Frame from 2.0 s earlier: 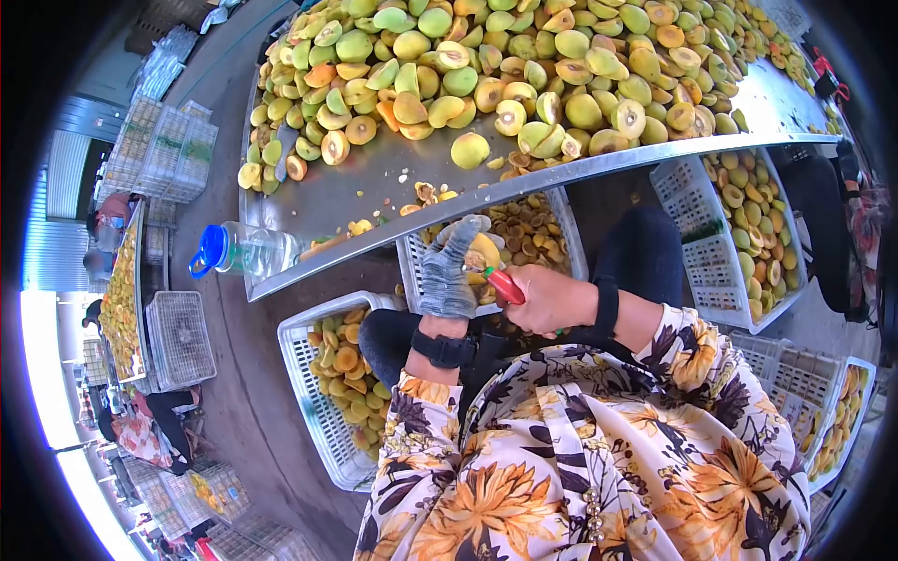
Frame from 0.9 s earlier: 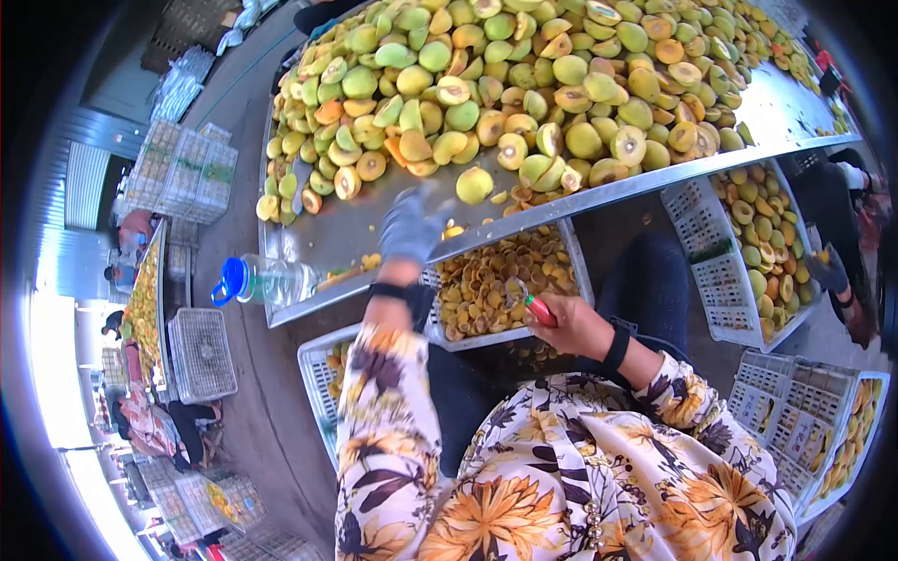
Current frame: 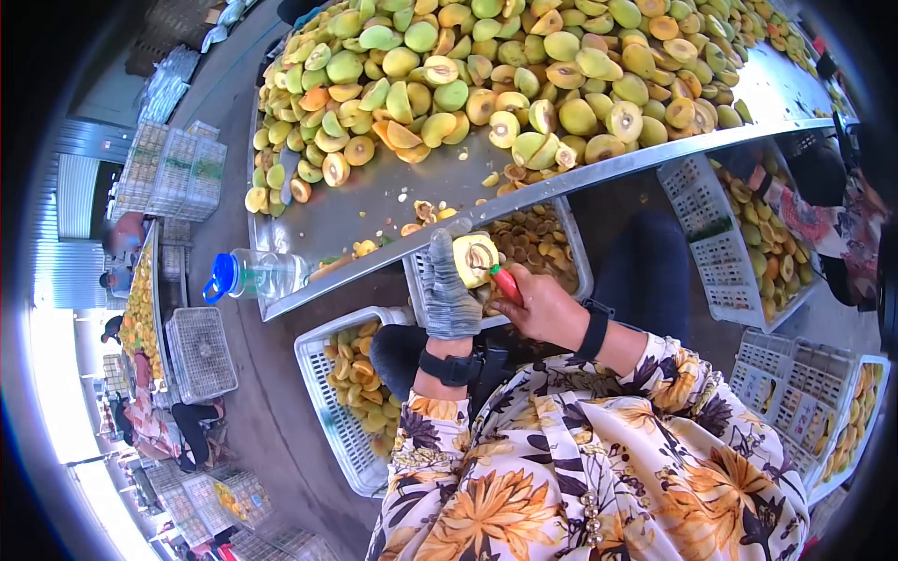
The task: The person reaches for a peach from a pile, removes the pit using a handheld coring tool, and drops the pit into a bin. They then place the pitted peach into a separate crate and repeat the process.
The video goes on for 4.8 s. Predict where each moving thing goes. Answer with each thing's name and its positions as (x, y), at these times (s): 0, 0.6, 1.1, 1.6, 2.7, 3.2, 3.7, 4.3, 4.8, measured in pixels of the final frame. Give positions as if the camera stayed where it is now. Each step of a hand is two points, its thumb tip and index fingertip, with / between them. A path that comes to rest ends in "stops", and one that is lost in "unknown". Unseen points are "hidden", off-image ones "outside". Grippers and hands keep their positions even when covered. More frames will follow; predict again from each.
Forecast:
red-handled coring tool: (504, 282) (498, 298) (509, 241) (489, 294) (488, 306) (483, 319) (495, 305) (577, 287) (577, 240)
yellow-green peach half: (474, 259) (466, 276) (469, 253) (465, 272) (470, 275) (472, 286) (391, 328) hidden hidden
pale yellow peach half: (502, 129) (502, 129) (502, 129) (502, 129) (502, 129) (502, 129) (502, 129) (507, 124) (489, 151)
left hand: (434, 239)/(463, 230) (447, 229)/(470, 237) (414, 257)/(458, 228) (420, 254)/(445, 240) (454, 244)/(465, 244) (462, 258)/(475, 255) (393, 317)/(383, 297) (500, 131)/(505, 101) (498, 137)/(480, 134)
right hand: (497, 305)/(507, 283) (502, 318)/(506, 301) (477, 264)/(483, 266) (481, 314)/(495, 298) (491, 331)/(492, 330) (484, 358)/(476, 354) (510, 329)/(502, 317) (577, 301)/(579, 287) (569, 265)/(574, 236)

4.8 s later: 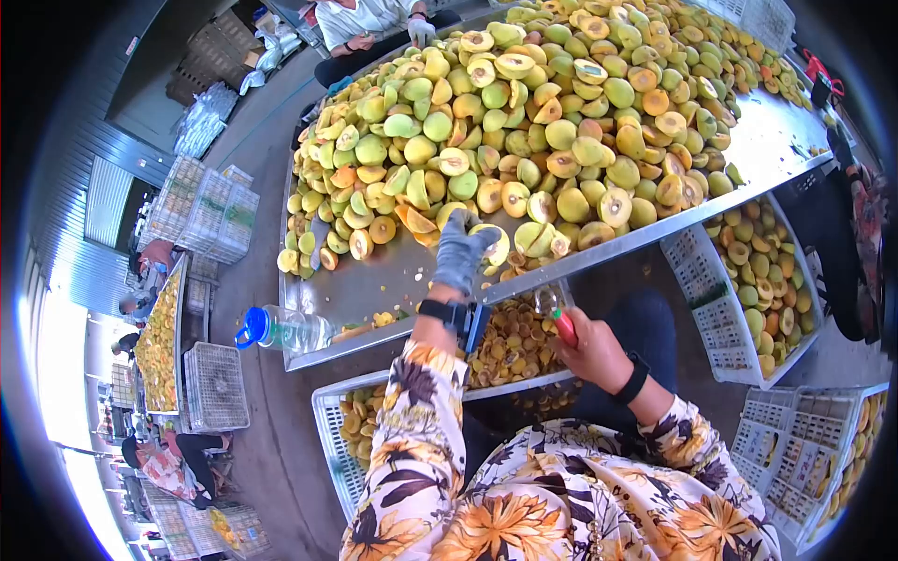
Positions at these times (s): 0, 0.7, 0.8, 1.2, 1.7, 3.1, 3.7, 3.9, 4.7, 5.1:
red-handled coring tool: (561, 323) (496, 355) (498, 368) (505, 383) (492, 394) (500, 383) (580, 371) (586, 366) (513, 434) (549, 443)
pale yellow peach half: (490, 244) (465, 360) (465, 358) (486, 360) (471, 376) hidden hidden hidden hidden hidden
yellow-orange peach half: (515, 198) (515, 198) (515, 198) (515, 198) (515, 198) (515, 198) (523, 174) (524, 174) (490, 420) (513, 450)
left hand: (497, 232)/(482, 228) (435, 332)/(454, 326) (435, 335)/(453, 327) (466, 343)/(481, 333) (467, 352)/(482, 350) (375, 394)/(360, 384) (520, 193)/(522, 172) (519, 204)/(525, 185) (476, 421)/(484, 403) (504, 464)/(508, 426)
right hand: (553, 345)/(559, 320) (486, 374)/(499, 355) (491, 384)/(501, 366) (501, 400)/(510, 388) (495, 410)/(500, 399) (510, 394)/(504, 382) (572, 385)/(577, 369) (580, 382)/(586, 366) (499, 458)/(506, 416) (522, 463)/(534, 439)

